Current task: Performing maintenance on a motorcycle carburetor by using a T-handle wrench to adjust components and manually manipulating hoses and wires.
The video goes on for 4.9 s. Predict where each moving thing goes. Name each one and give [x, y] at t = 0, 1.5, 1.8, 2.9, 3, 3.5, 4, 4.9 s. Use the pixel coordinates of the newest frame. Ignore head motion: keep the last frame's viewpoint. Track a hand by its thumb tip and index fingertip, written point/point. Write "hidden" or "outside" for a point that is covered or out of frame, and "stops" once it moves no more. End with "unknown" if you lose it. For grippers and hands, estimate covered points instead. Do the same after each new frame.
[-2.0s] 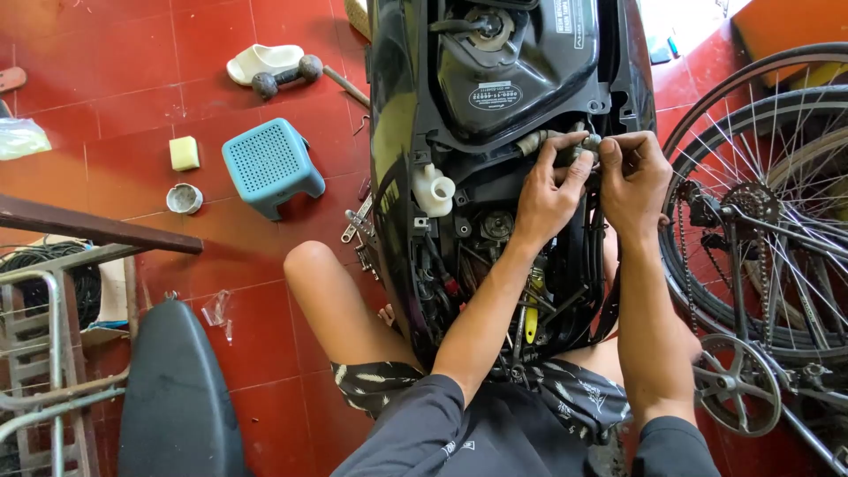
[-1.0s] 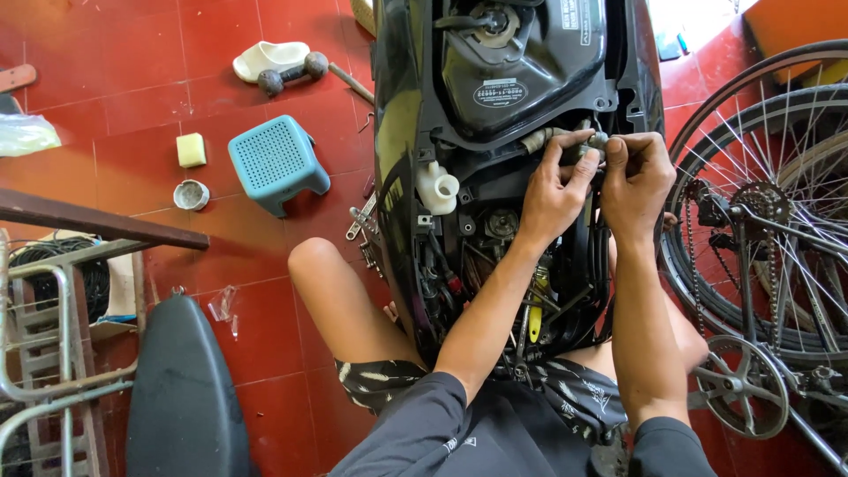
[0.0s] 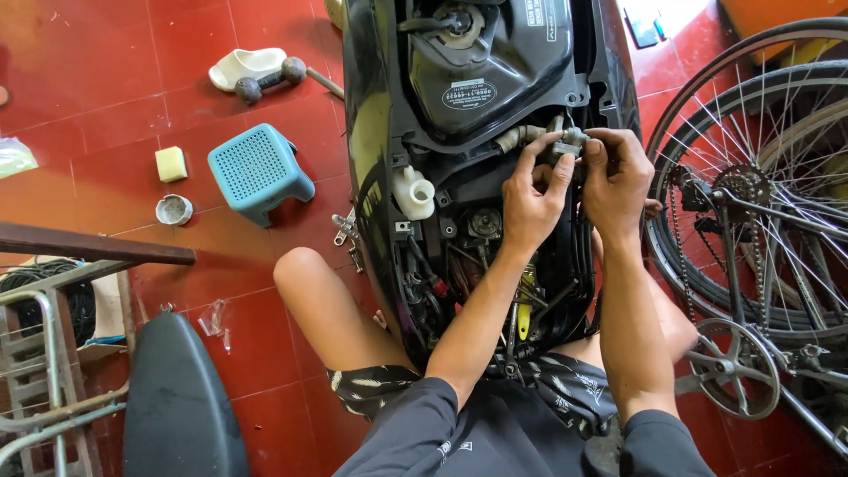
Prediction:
right hand: [594, 136]/[586, 133] [591, 138]/[584, 136] [592, 137]/[585, 134] [595, 138]/[587, 135] [594, 138]/[588, 136] [593, 138]/[588, 136] [594, 139]/[593, 126] [593, 170]/[603, 131]

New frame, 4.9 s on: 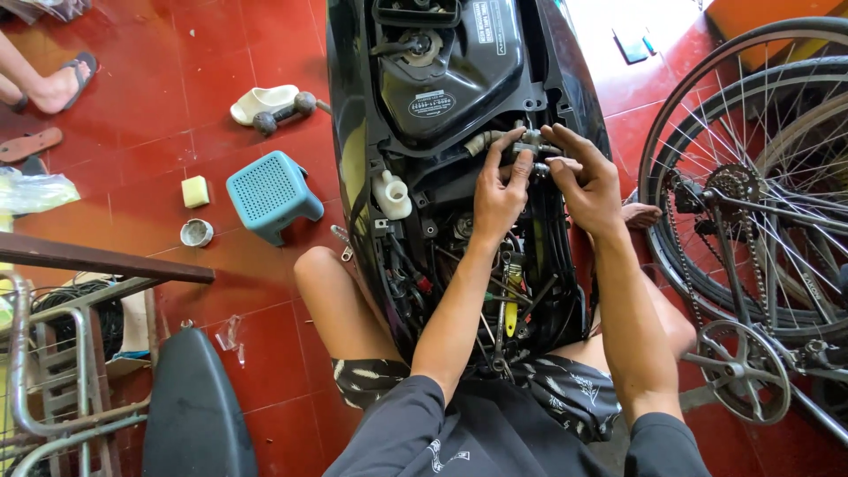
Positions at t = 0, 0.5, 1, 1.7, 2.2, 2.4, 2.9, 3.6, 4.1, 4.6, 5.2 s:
T-handle socket wrench: [510, 289] [510, 289] [510, 289] [510, 289] [510, 289] [510, 289] [510, 289] [510, 289] [510, 289] [494, 279] [506, 248]
right hand: [555, 162]/[559, 125] [547, 159]/[545, 133] [568, 154]/[565, 122] [604, 174]/[567, 112] [602, 178]/[571, 118] [602, 180]/[572, 118] [543, 144]/[539, 131] [563, 165]/[565, 160] [551, 276]/[554, 274] [520, 290]/[519, 283] [543, 259]/[541, 245]

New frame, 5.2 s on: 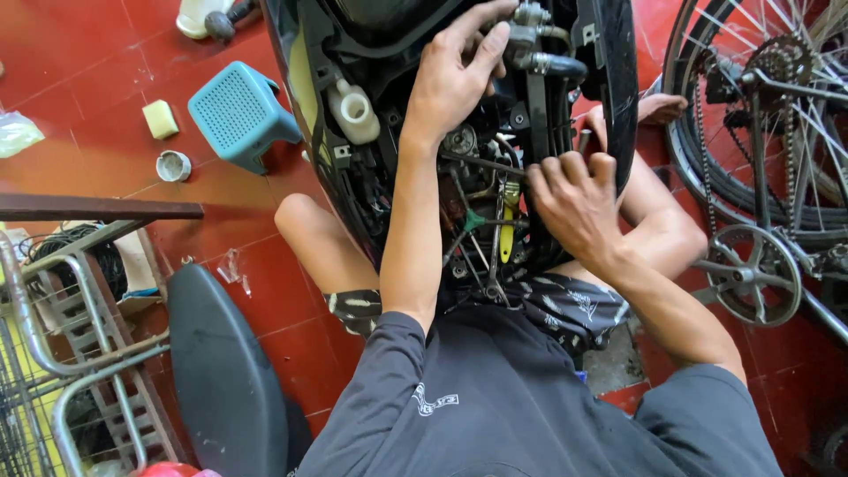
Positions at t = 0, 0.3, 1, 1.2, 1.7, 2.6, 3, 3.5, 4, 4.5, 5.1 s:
T-handle socket wrench: [497, 166] [599, 130] [641, 28] [640, 29] [644, 28] [645, 35] [654, 24] [651, 38] [656, 26] [657, 35] [662, 29]
metal fuel valve with hoses: [525, 30] [520, 24] [530, 20] [532, 21] [525, 36] [518, 41] [511, 34] stops
left hand: [505, 35]/[516, 6] [510, 22]/outside [535, 23]/outside [537, 21]/outside [563, 20]/[537, 16] [554, 28]/outside [548, 35]/[504, 3] [549, 42]/[505, 20] [529, 27]/[507, 27] [528, 27]/[510, 25] [533, 27]/[515, 17]
right hand: [541, 177]/[540, 159] [685, 144]/[674, 135] [707, 48]/[705, 26] [713, 47]/[708, 28] [710, 5]/outside [721, 16]/[721, 29] outside [764, 8]/[760, 19] outside/[761, 20] outside/[755, 33] outside/[775, 14]

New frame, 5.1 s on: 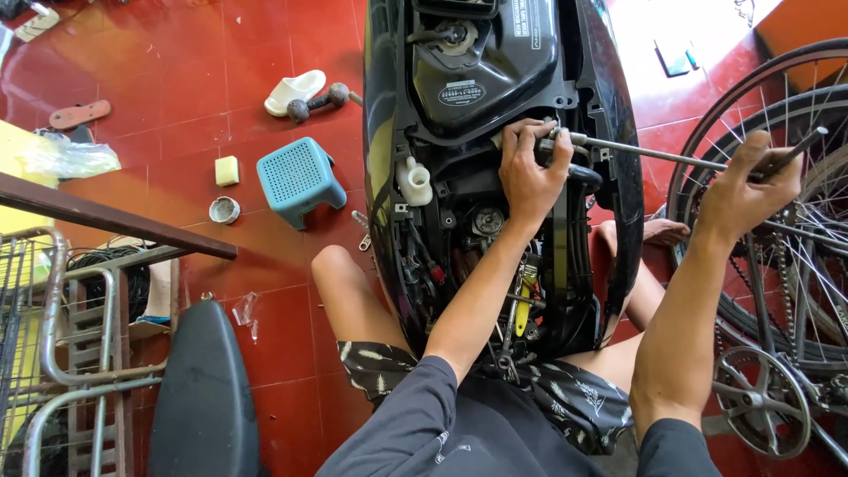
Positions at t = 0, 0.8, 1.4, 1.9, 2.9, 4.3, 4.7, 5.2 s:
T-handle socket wrench: [662, 155] [659, 154] [658, 155] [657, 155] [536, 269] [504, 314] stops
left hand: [566, 136]/[553, 129] [566, 138]/[554, 128] [565, 139]/[553, 129] [569, 138]/[553, 129] [569, 152]/[554, 125] [522, 169]/[521, 154] [520, 172]/[520, 154] [525, 168]/[527, 154]
right hand: [760, 134]/[748, 157] [736, 130]/[735, 162] [753, 136]/[742, 161] [758, 147]/[742, 165] [553, 285]/[547, 275] [532, 262]/[532, 236] [538, 159]/[543, 153] [534, 147]/[541, 152]

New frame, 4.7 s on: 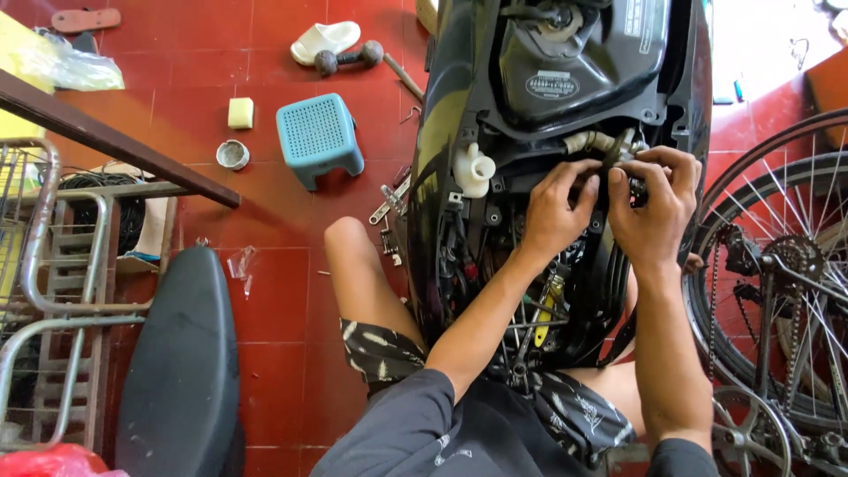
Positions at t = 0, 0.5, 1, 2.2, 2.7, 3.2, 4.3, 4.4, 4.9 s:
open-end spanner: hidden hidden hidden hidden [413, 44] [603, 138] [661, 93] [665, 93] [635, 92]
left hand: [593, 182]/[596, 163] [599, 179]/[604, 165] [595, 182]/[597, 165] [534, 167]/[538, 157] [542, 173]/[549, 163] [577, 170]/[576, 135] [689, 107]/[653, 114] [691, 111]/[655, 113] [655, 99]/[646, 108]
right hand: [617, 172]/[626, 167] [619, 159]/[623, 166] [603, 150]/[606, 160] [422, 123]/[431, 33] [397, 52]/[375, 69] [637, 144]/[641, 142] [571, 314]/[578, 299] [568, 322]/[573, 305] [589, 325]/[588, 311]

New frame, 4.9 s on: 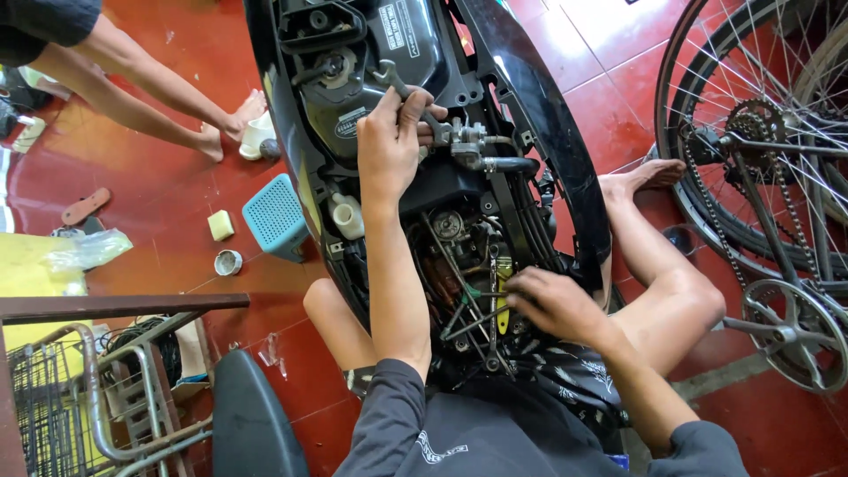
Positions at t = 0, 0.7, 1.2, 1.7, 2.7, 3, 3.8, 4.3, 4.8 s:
T-handle socket wrench: [477, 322] [477, 322] [477, 322] [477, 322] [477, 322] [477, 322] [475, 320] [599, 150] [615, 113]
open-end spanner: [408, 95] [479, 78] [429, 86] [451, 78] [467, 84] hidden hidden hidden hidden
metal fuel valve with hoses: [468, 144] [474, 144] [479, 142] [478, 144] [484, 140] stops
left hand: [425, 95]/[432, 101] [456, 124]/[453, 96] [452, 125]/[445, 117] [461, 120]/[453, 112] [443, 45]/[475, 85] [462, 93]/[482, 122] [463, 93]/[467, 125] [481, 52]/[491, 69] [475, 28]/[496, 58]
right hand: [511, 301]/[508, 288] [477, 42]/[478, 48] [394, 44]/[412, 61] [433, 18]/[432, 34] [467, 45]/[462, 21] [511, 223]/[508, 222] [485, 316]/[485, 302] [651, 160]/[662, 155] [643, 109]/[656, 116]

